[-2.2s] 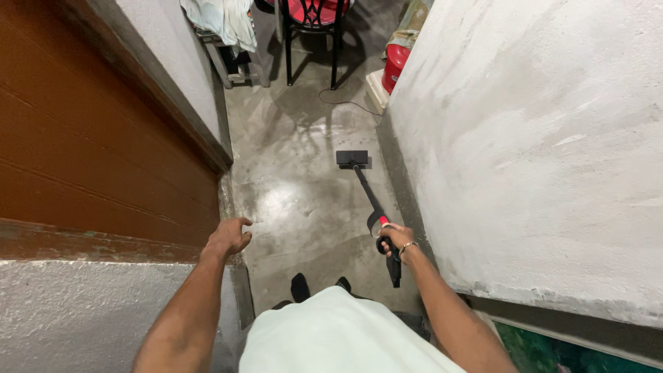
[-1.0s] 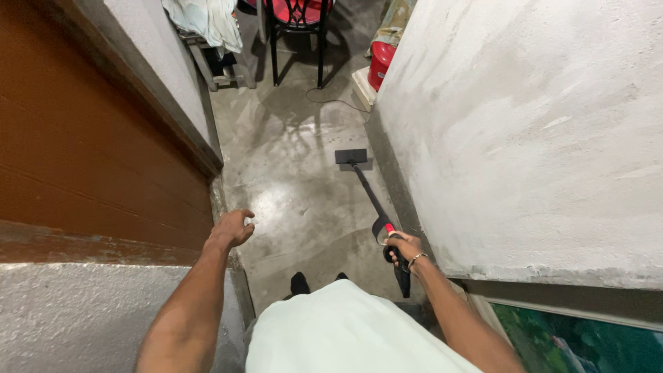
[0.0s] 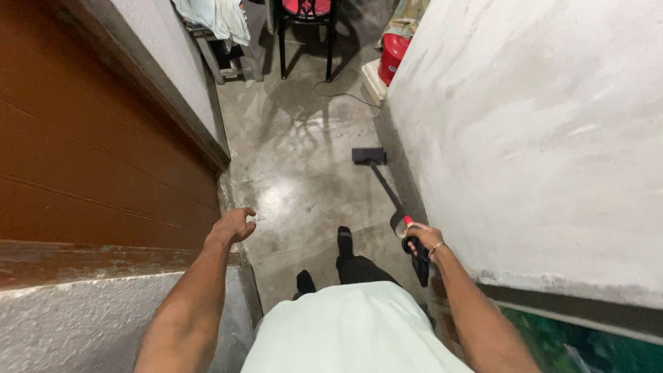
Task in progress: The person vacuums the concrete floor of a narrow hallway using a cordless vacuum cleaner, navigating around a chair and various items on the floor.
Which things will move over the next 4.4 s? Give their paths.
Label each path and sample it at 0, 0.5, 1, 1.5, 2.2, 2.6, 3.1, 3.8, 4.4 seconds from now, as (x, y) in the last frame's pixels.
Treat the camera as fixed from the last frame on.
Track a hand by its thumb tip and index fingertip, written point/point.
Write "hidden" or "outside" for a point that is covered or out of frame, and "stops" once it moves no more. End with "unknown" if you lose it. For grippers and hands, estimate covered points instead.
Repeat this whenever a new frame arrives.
black and red cordless stick vacuum: (399, 208) (390, 153) (358, 137) (317, 153) (361, 179) (354, 172) (377, 210) (416, 221) (432, 237)
left hand: (252, 224)/(252, 212) (255, 199)/(251, 190) (261, 195)/(255, 190) (246, 211)/(239, 206) (230, 214)/(227, 205) (236, 224)/(234, 216) (252, 225)/(250, 218) (268, 243)/(264, 234) (283, 274)/(277, 265)
right hand: (406, 233)/(407, 227) (399, 174)/(398, 170) (369, 155)/(367, 149) (331, 169)/(329, 166) (380, 204)/(376, 195) (363, 196)/(362, 187) (387, 237)/(385, 227) (427, 248)/(424, 238) (446, 266)/(444, 254)

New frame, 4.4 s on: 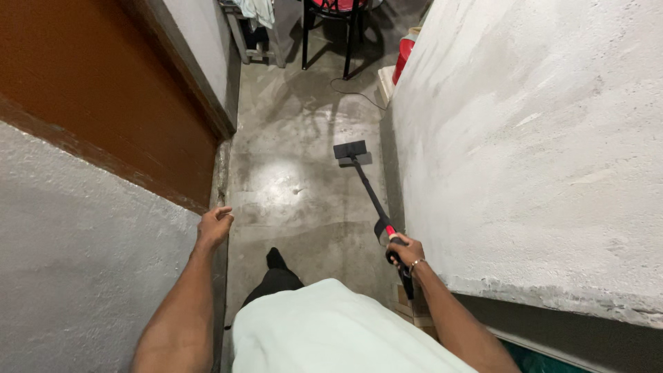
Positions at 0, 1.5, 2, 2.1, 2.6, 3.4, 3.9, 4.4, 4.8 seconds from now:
black and red cordless stick vacuum: (382, 217) (344, 200) (339, 152) (334, 150) (289, 140) (340, 150) (356, 192) (359, 219) (341, 256)
left hand: (231, 216)/(230, 209) (200, 184)/(201, 177) (203, 176)/(204, 170) (203, 173)/(203, 168) (201, 176)/(202, 171) (231, 166)/(233, 160) (249, 175)/(253, 169) (236, 235)/(237, 224) (215, 305)/(216, 289)
right hand: (389, 246)/(392, 236) (347, 225)/(349, 218) (338, 174)/(340, 170) (331, 171)/(334, 167) (296, 160)/(297, 154) (338, 173)/(340, 169) (351, 214)/(353, 212) (357, 240)/(358, 239) (346, 278)/(347, 275)

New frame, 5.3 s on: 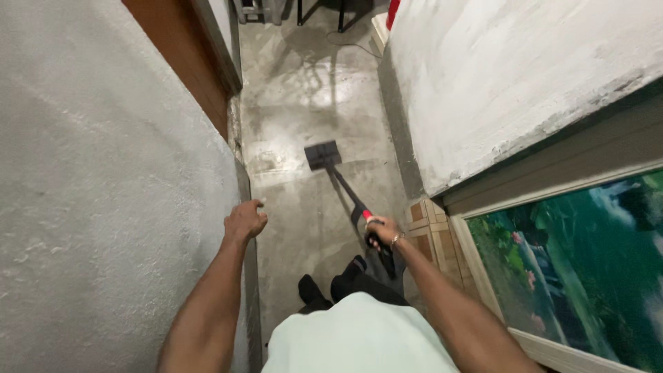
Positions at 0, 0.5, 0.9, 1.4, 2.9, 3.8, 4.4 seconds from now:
black and red cordless stick vacuum: (359, 206) (331, 200) (333, 203) (341, 204) (339, 213) (335, 208) (416, 276)
left hand: (263, 216)/(260, 205) (240, 241)/(239, 228) (240, 241)/(234, 227) (243, 232)/(221, 213) (254, 253)/(249, 238) (296, 210)/(298, 195) (413, 260)/(434, 249)
right hand: (367, 229)/(366, 226) (337, 219)/(338, 220) (342, 219)/(343, 219) (355, 224)/(353, 215) (356, 229)/(353, 222) (338, 232)/(339, 224) (420, 297)/(421, 289)

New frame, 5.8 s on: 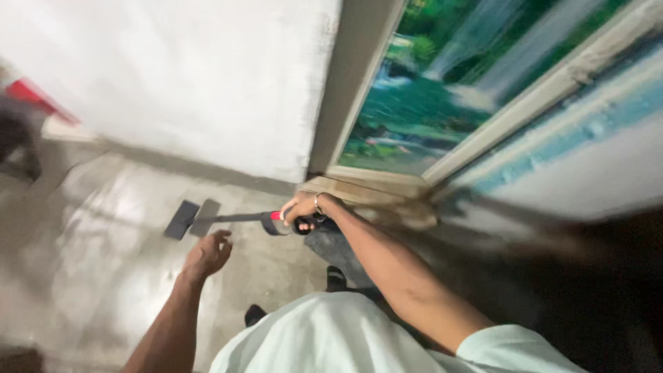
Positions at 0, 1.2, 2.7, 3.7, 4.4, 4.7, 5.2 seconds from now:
black and red cordless stick vacuum: (263, 218) (117, 255) outside outside outside outside outside
left hand: (230, 244)/(227, 233) (73, 358)/(61, 350) unknown
right hand: (286, 227)/(280, 224) (121, 248)/(132, 247) outside outside outside outside outside

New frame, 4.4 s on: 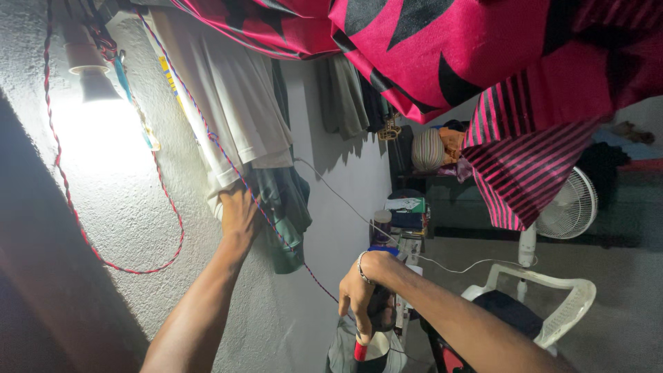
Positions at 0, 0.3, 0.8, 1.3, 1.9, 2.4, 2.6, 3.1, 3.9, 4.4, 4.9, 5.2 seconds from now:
black and red cordless stick vacuum: (371, 346) (373, 346) (380, 345) (380, 340) outside outside outside hidden hidden hidden hidden hidden
left hand: (258, 213)/(258, 193) (256, 210)/(256, 195) (248, 214)/(250, 201) (254, 202)/(252, 202) (243, 241)/(252, 219) outside outside unknown
right hand: (364, 312)/(362, 287) (367, 311)/(365, 286) (372, 311)/(371, 287) (371, 304)/(371, 283) (361, 368)/(368, 339) outside outside unknown

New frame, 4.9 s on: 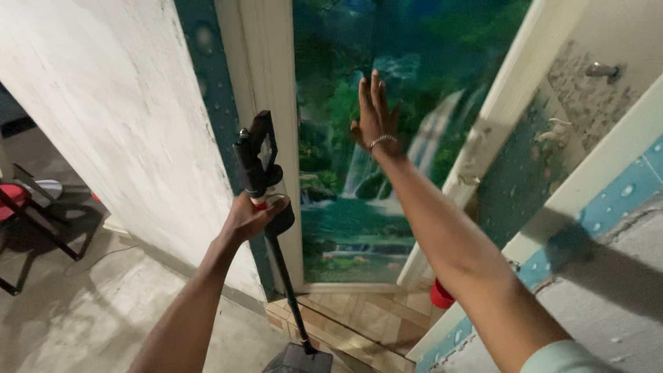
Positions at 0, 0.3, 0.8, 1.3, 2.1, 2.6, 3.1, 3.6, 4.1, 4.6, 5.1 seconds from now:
black and red cordless stick vacuum: (270, 220) (275, 232) (264, 261) (325, 317) (375, 364) outside outside outside outside outside outside
door with waterfall picture: (383, 130) (374, 140) (220, 335) stops
left hand: (283, 201)/(276, 193) (293, 216)/(278, 203) (282, 248)/(272, 233) (346, 307)/(327, 303) (395, 364)/(386, 334) outside outside outside outside outside outside
right hand: (353, 108)/(364, 68) (371, 141)/(376, 109) (368, 208)/(368, 195) (436, 259)/(430, 247) (404, 312)/(410, 258) outside outside outside outside outside outside

